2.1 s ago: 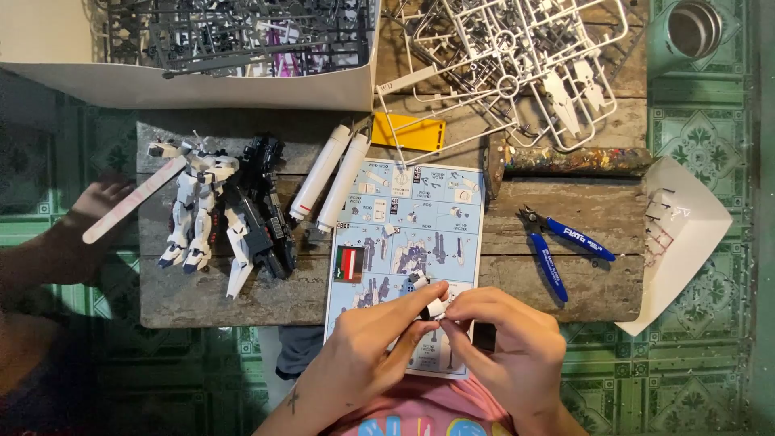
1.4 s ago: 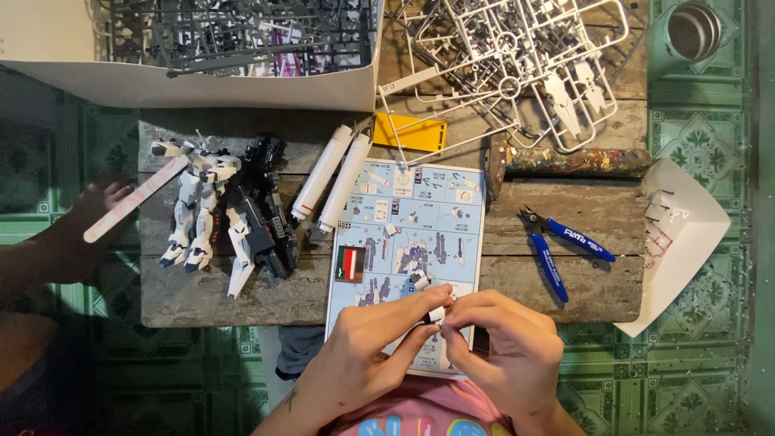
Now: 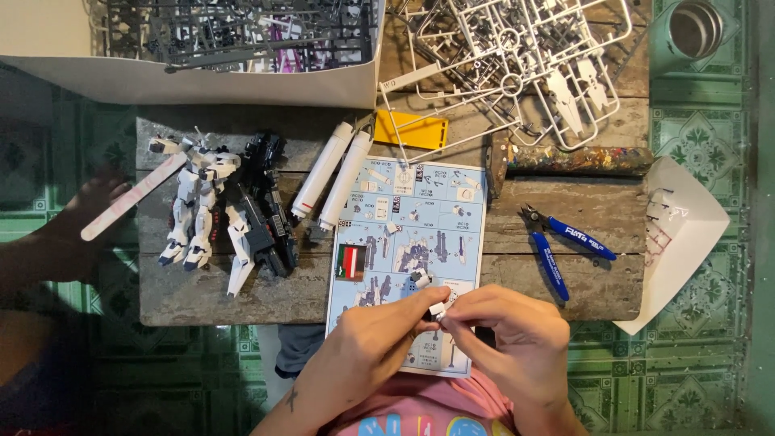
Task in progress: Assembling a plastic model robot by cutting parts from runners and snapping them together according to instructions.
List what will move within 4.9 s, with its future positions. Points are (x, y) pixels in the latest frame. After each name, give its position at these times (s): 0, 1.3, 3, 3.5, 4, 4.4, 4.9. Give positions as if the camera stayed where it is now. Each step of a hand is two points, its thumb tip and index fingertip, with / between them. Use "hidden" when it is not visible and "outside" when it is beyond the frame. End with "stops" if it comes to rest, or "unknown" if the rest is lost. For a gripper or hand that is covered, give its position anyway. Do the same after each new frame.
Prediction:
small white and black robot subassembly: (441, 309) (377, 281) hidden (400, 288) stops
left hand: (423, 332)/(439, 290) (373, 285)/(391, 270) outside (257, 245)/(276, 214) (401, 312)/(405, 277) stops
right hand: (444, 317)/(450, 320) (434, 289)/(436, 270) unknown

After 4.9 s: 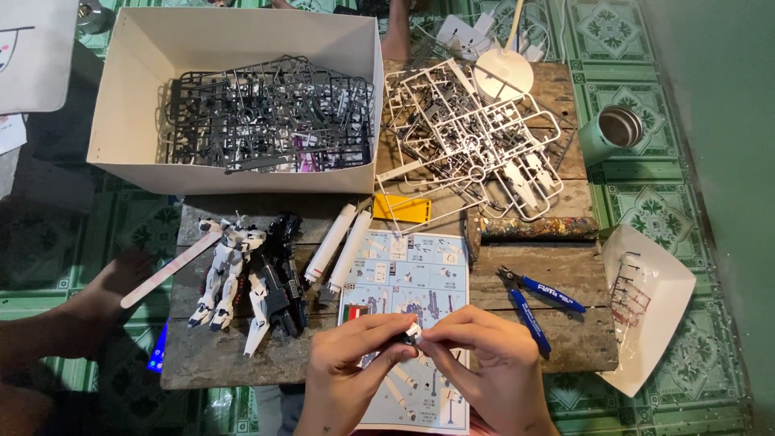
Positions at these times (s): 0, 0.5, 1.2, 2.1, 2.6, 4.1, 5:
white runner with armor parts: (500, 157) (500, 157) (500, 157) (500, 157) (500, 157) (500, 157) (485, 138)
mostly empty white runner: (470, 165) (470, 165) (470, 165) (470, 165) (470, 165) (491, 151) (418, 142)
small white and black robot subassembly: (412, 333) (411, 338) (410, 331) (394, 328) (382, 317) (407, 316) (407, 316)
left hand: (413, 349)/(412, 319) (415, 350)/(414, 322) (412, 345)/(411, 319) (398, 340)/(395, 318) (392, 333)/(389, 308) (414, 257)/(401, 225) (305, 180)/(303, 147)
right hand: (423, 342)/(421, 333) (422, 347)/(419, 338) (425, 340)/(425, 328) (435, 340)/(444, 318) (416, 357)/(418, 321) (587, 122)/(579, 112) (501, 186)/(539, 122)

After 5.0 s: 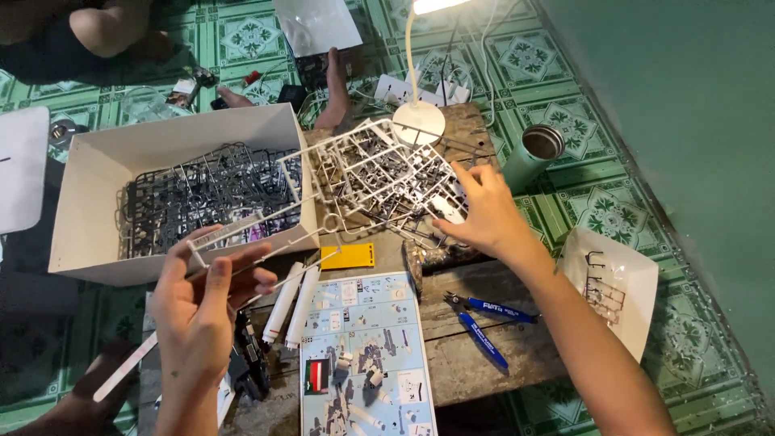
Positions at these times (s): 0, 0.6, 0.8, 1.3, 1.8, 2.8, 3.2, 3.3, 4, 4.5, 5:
blue-handled nippers: (483, 321) (483, 321) (483, 321) (483, 321) (483, 321) (483, 321) (483, 321) (483, 321) (483, 321) (483, 321) (505, 317)
white runner with armor parts: (412, 182) (463, 161) (472, 170) (518, 193) (559, 221) (389, 276) (402, 346) (399, 351) (395, 322) (363, 329) (335, 326)
mostly empty white runner: (325, 206) (322, 221) (358, 210) (383, 211) (397, 209) (420, 205) stops
left hand: (224, 260)/(222, 231) (235, 267)/(248, 244) (276, 250)/(291, 232) (302, 232)/(317, 213) (318, 231)/(331, 211) (392, 325)/(394, 280) (369, 380)/(391, 335) (360, 381)/(385, 338) (355, 422)/(355, 333) (377, 388)/(370, 364) (357, 374)/(349, 380)
right hand: (432, 222)/(453, 160) (476, 220)/(532, 158) (476, 247)/(546, 180) (507, 262)/(589, 204) (545, 290)/(622, 236) (424, 342)/(444, 284) (454, 318)/(454, 258) (449, 321)/(443, 274) (463, 327)/(482, 310) (460, 351)/(475, 315) (499, 337)/(520, 288)

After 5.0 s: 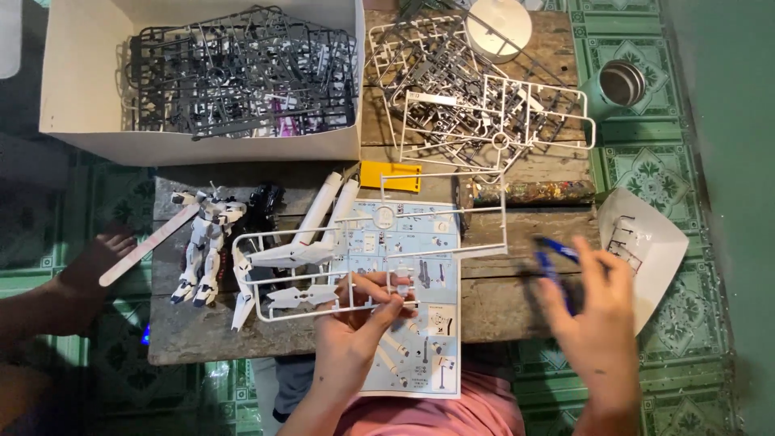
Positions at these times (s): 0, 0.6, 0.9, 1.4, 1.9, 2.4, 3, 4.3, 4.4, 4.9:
blue-handled nippers: (556, 266) (444, 340) (439, 333) (436, 333) (443, 351) (445, 340) (439, 350) (449, 352) (439, 347) (429, 341)
white runner with armor parts: (373, 246) (384, 263) (390, 270) (389, 286) (392, 282) (397, 283) (393, 301) (367, 244) (376, 246) (386, 283)
left hand: (398, 299)/(388, 304) (403, 307)/(389, 301) (402, 309)/(397, 299) (396, 314)/(387, 318) (400, 302)/(387, 311) (355, 305)/(362, 293) (403, 316)/(398, 306) (385, 288)/(374, 293) (387, 292)/(377, 293) (379, 311)/(385, 325)
right hand: (546, 285)/(579, 239) (446, 341)/(415, 361) (446, 335)/(409, 349) (440, 336)/(426, 360) (457, 330)/(412, 371) (450, 321)/(442, 360) (448, 344)/(408, 369) (465, 350)/(419, 365) (453, 353)/(406, 364) (433, 350)/(402, 362)

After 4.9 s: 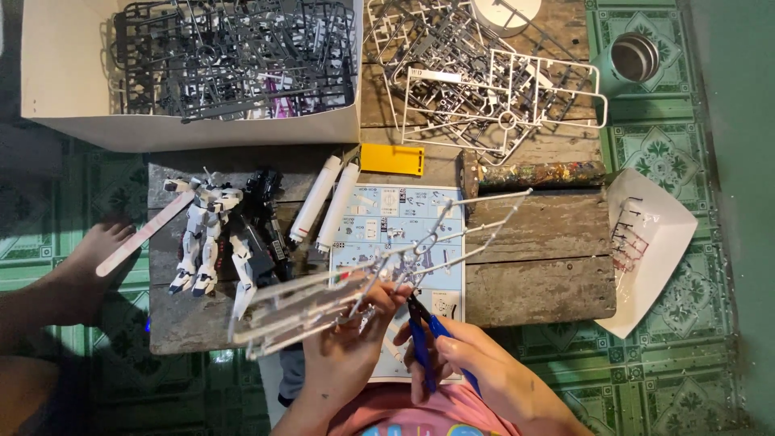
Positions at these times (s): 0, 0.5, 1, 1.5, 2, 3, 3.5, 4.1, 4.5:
blue-handled nippers: (430, 332) (433, 347) (424, 344) (429, 351) (569, 264) (567, 283) (553, 266) (530, 267) (652, 245)
white runner with armor parts: (385, 272) (362, 248) (367, 246) (353, 238) (382, 248) (384, 238) (386, 243) (359, 279) (531, 143)
left hand: (379, 301)/(385, 316) (386, 288)/(379, 300) (386, 289)/(366, 309) (382, 285)/(364, 305) (394, 292)/(363, 293) (396, 286)/(365, 275) (397, 318)/(389, 299) (389, 317)/(405, 318) (385, 334)/(390, 322)
right hand: (434, 340)/(402, 352) (447, 340)/(398, 362) (435, 330)/(395, 364) (449, 343)/(407, 372) (522, 273)/(531, 248) (522, 288)/(537, 272) (527, 270)/(538, 247) (509, 276)/(517, 253) (631, 240)/(652, 217)

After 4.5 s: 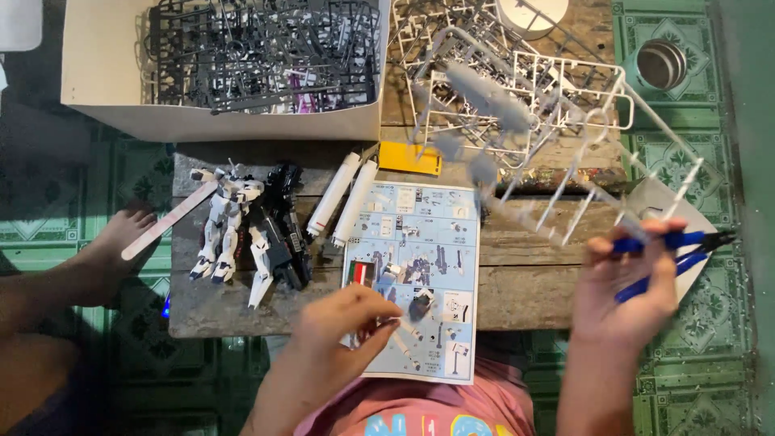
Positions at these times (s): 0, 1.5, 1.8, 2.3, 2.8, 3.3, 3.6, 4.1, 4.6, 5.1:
blue-handled nippers: (672, 254) (608, 235) (580, 244) (520, 301) (484, 326) (494, 328) (523, 314) (492, 320) (494, 321) (535, 314)
white runner with armor parts: (551, 145) (495, 146) stops
tiny white plastic part: (398, 321) hidden hidden (450, 308) (464, 329) (477, 333) (466, 314) (468, 322) (476, 327) (467, 325)
left hand: (397, 328)/(402, 317) outside (583, 349)/(593, 323) (459, 319)/(459, 299) (473, 341)/(469, 316) (483, 343)/(479, 320) (471, 324)/(476, 305) (464, 326)/(470, 312) (473, 331)/(478, 320) (465, 324)/(467, 320)
right hand: (650, 248)/(674, 225) (578, 241)/(587, 200) (583, 245)/(555, 223) (503, 299)/(505, 258) (467, 337)/(468, 286) (477, 324)/(481, 305) (502, 316)/(503, 289) (472, 325)/(474, 279) (476, 309)/(478, 293) (514, 308)/(507, 292)

